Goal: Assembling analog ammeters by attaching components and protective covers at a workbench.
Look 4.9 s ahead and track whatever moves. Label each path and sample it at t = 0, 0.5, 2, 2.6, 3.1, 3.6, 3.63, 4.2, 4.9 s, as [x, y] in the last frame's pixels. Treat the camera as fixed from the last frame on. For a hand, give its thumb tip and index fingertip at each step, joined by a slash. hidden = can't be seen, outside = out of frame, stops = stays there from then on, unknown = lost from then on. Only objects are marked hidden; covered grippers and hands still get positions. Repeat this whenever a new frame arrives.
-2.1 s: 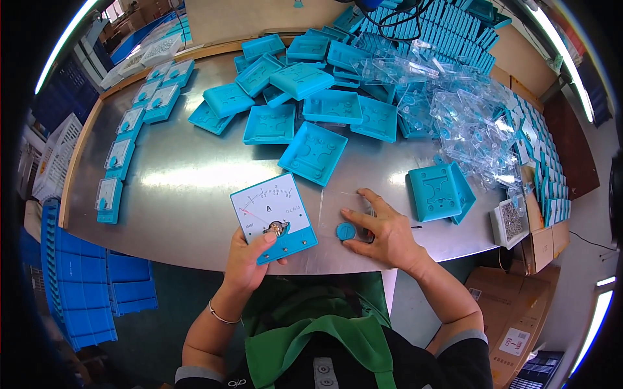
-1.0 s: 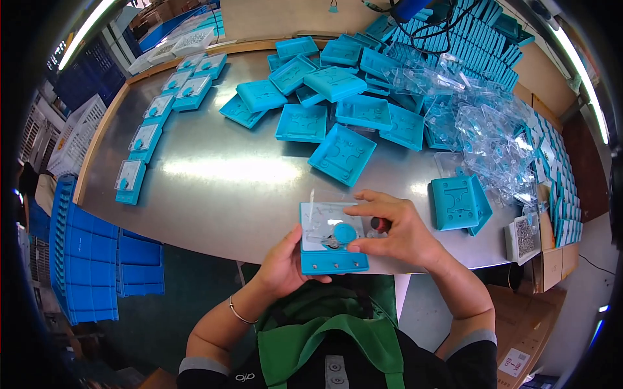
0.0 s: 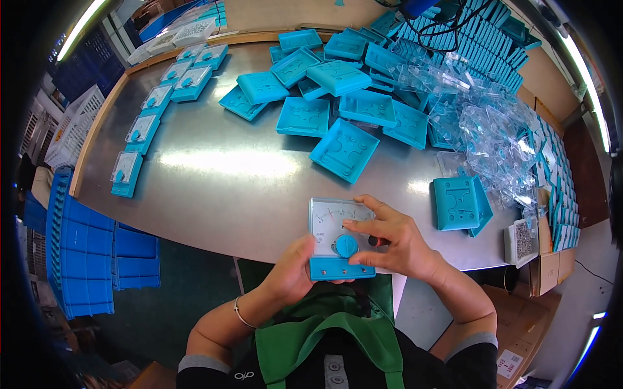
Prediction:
ammeter panel with white dial: [342, 241] [340, 240] [290, 218] [300, 217] [264, 240] [292, 246] [287, 247] [264, 235] [185, 134]
clear cover with teal knob: [341, 229] [340, 232] [293, 222] [299, 213] [236, 233] [264, 242] [258, 242] [247, 234] [185, 131]
teal plastic back case: [345, 150] [345, 150] [345, 150] [345, 150] [348, 150] [368, 206] [366, 206] [301, 230] [192, 143]
screwdriver with red and black handle: [377, 240] [387, 250] [392, 247] [364, 237] [376, 186] [363, 211] [362, 213] [342, 250] [367, 230]
left hand: [305, 225]/[341, 229] [330, 266]/[335, 237] [302, 260]/[301, 229] [301, 247]/[295, 208] [260, 246]/[260, 186] [284, 262]/[282, 190] [281, 263]/[278, 191] [294, 265]/[269, 191] [204, 144]/[191, 116]
right hand: [355, 265]/[349, 226] [366, 253]/[359, 243] [368, 243]/[358, 233] [331, 245]/[335, 238] [363, 184]/[364, 171] [371, 190]/[378, 171] [369, 201]/[377, 176] [309, 279]/[320, 212] [342, 236]/[343, 192]

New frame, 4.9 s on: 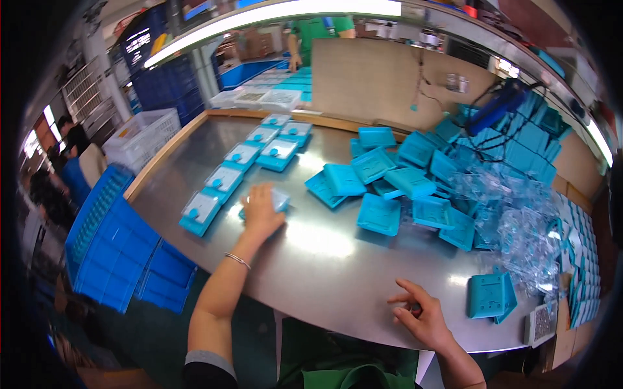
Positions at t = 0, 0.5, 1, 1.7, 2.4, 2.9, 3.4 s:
ammeter panel with white dial: [267, 202] [265, 161] [258, 168] stops
clear cover with teal knob: [267, 199] [264, 159] [259, 166] stops
teal plastic back case: [267, 210] [267, 168] [252, 178] stops
ammeter panel with white dial: hidden hidden [573, 308] [434, 276] [385, 304] [395, 314] [375, 306]
screwdriver with red and black handle: [414, 309] hidden hidden hidden [418, 304] [426, 307] hidden
left hand: [277, 213]/[270, 186] [265, 170]/[261, 149] [258, 227]/[258, 207] [397, 280]/[414, 276] [382, 314]/[385, 303] [392, 324]/[396, 312] [374, 319]/[376, 303]
right hand: [394, 312]/[399, 279] [540, 311]/[544, 307] [560, 302]/[563, 304] [444, 315]/[451, 296] [454, 272]/[444, 267] [450, 268]/[442, 264] [477, 247]/[478, 244]

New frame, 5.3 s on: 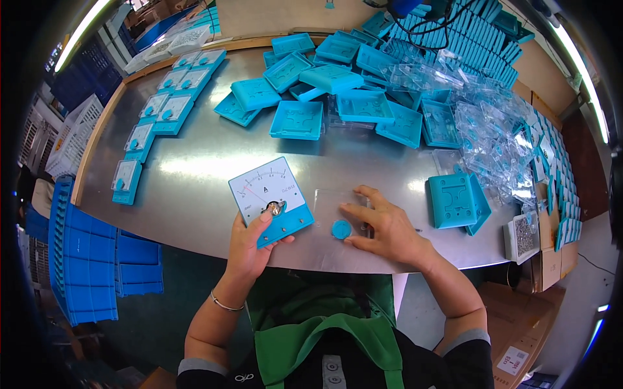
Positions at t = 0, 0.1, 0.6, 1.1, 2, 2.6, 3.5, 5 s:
ammeter panel with white dial: [271, 202] [263, 208] [321, 234] [329, 239] [333, 244] [341, 247] [346, 253] [344, 257]
clear cover with teal knob: [347, 214] [347, 203] [317, 218] [328, 223] [333, 236] [342, 237] [347, 244] [345, 247]
screwdriver with red and black handle: [370, 230] [378, 222] [354, 220] [364, 225] hidden hidden hidden hidden
left hand: [267, 214]/[272, 201] [257, 218]/[262, 206] [280, 223]/[314, 221] [288, 226]/[323, 225] [314, 266]/[327, 240] [317, 266]/[338, 245] [323, 274]/[341, 249] [322, 276]/[337, 255]
right hand: [354, 240]/[348, 206] [358, 235]/[355, 199] [333, 245]/[325, 208] [344, 249]/[335, 213] [347, 261]/[341, 251] [343, 267]/[339, 259] [340, 283]/[344, 269] [341, 282]/[343, 272]

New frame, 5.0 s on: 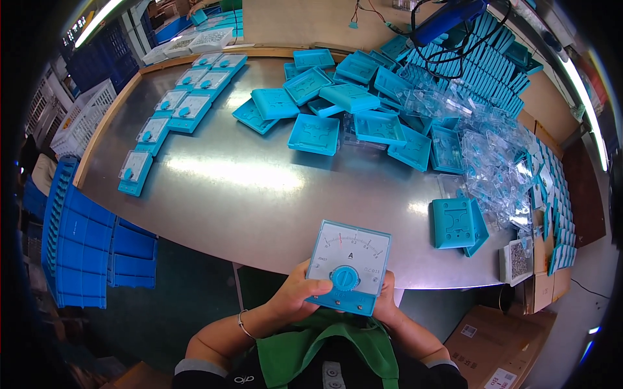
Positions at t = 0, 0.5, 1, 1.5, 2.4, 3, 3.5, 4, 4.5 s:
ammeter panel with white dial: [349, 267] [336, 259] [268, 218] [233, 251] [263, 238] [244, 231] [194, 185] [175, 144] [165, 138]
clear cover with teal knob: [350, 259] [337, 250] [252, 217] [215, 247] [239, 236] [231, 232] [194, 180] [173, 141] [163, 135]
teal plastic back case: [314, 134] [314, 134] [314, 134] [320, 153] [338, 216] [269, 227] [183, 194] [172, 157] [172, 144]
left hand: [328, 283]/[343, 265] [318, 277]/[334, 256] [297, 228]/[257, 183] [262, 245]/[238, 189] [278, 261]/[260, 195] [282, 257]/[257, 196] [227, 189]/[207, 150] [188, 141]/[184, 128] [173, 147]/[165, 122]
right hand: [343, 292]/[346, 282] [350, 278]/[348, 268] [299, 252]/[306, 238] [350, 161]/[349, 144] [351, 249]/[354, 205] [288, 268]/[294, 214] [278, 236]/[271, 203] [319, 257]/[309, 226] [496, 251]/[498, 243]

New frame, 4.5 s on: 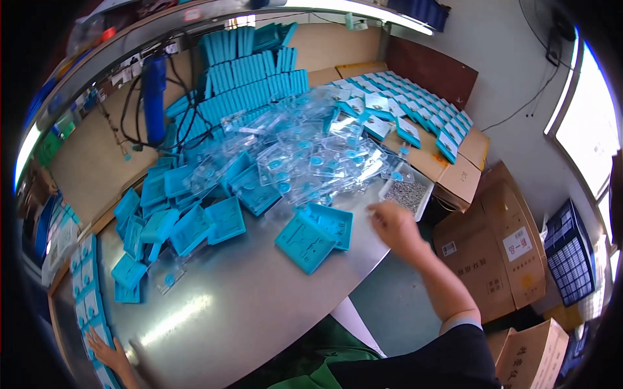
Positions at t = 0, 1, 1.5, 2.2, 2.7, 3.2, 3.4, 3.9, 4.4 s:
ammeter panel with white dial: hidden [253, 243] [227, 334] [250, 342] [228, 359] [180, 358] [178, 354] [175, 362] [159, 388]
clear cover with teal knob: [166, 272] [166, 272] [166, 272] [166, 272] [166, 272] [213, 282] [233, 303] [233, 252] [195, 297]
screwdriver with red and black handle: hidden hidden [228, 331] [238, 337] [222, 288] [259, 307] [283, 319] hidden hidden
left hand: [111, 342]/[91, 328] [225, 322]/[232, 298] [231, 344]/[231, 329] [251, 351]/[254, 338] [234, 368]/[232, 354] [186, 369]/[186, 356] [183, 367]/[181, 354] [182, 376]/[176, 363] outside/[158, 387]
right hand: [375, 220]/[372, 211] [305, 274]/[286, 262] [215, 289]/[206, 286] [230, 307]/[220, 309] [192, 260]/[185, 256] [233, 302]/[235, 304] [263, 324]/[260, 322] [241, 271]/[238, 243] [210, 327]/[194, 302]

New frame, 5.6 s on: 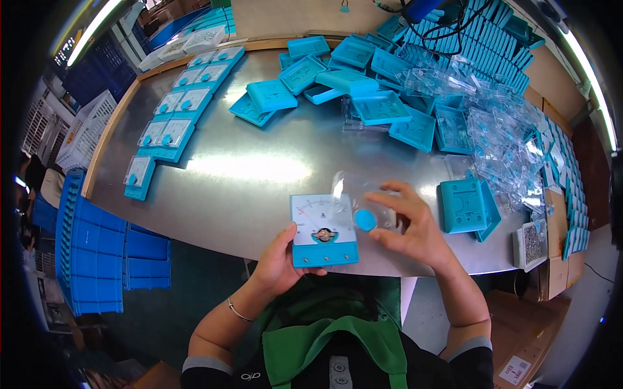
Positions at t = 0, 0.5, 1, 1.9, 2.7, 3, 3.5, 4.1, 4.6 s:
ammeter panel with white dial: [324, 230] [342, 237] [337, 235] [363, 252] [360, 252] [334, 229] [239, 215] [272, 215] [266, 232]
clear cover with teal knob: [361, 200] [342, 220] [339, 224] [365, 243] [361, 242] [335, 220] [218, 217] [247, 211] [240, 233]
teal plastic back case: [272, 95] [272, 95] [272, 95] [272, 95] [272, 95] [272, 95] [272, 95] [363, 181] [337, 198]
teal plastic back case: [250, 112] [250, 112] [250, 112] [250, 112] [250, 112] [250, 112] [250, 112] [389, 159] [391, 166]
screwdriver with red and black handle: [401, 224] [382, 227] [375, 239] hidden hidden [378, 250] [382, 250] [386, 249] hidden
left hand: [292, 226]/[315, 221] [301, 224]/[334, 224] [316, 235]/[336, 231] [339, 265]/[355, 251] [337, 269]/[350, 253] [317, 247]/[320, 220] [231, 221]/[209, 186] [262, 225]/[256, 175] [265, 252]/[253, 193]
right hand: [375, 238]/[373, 199] [356, 248]/[348, 211] [352, 255]/[344, 217] [365, 264]/[361, 261] [356, 277]/[356, 266] [360, 243]/[353, 242] [257, 148]/[256, 131] [362, 207]/[355, 211] [352, 234]/[347, 183]

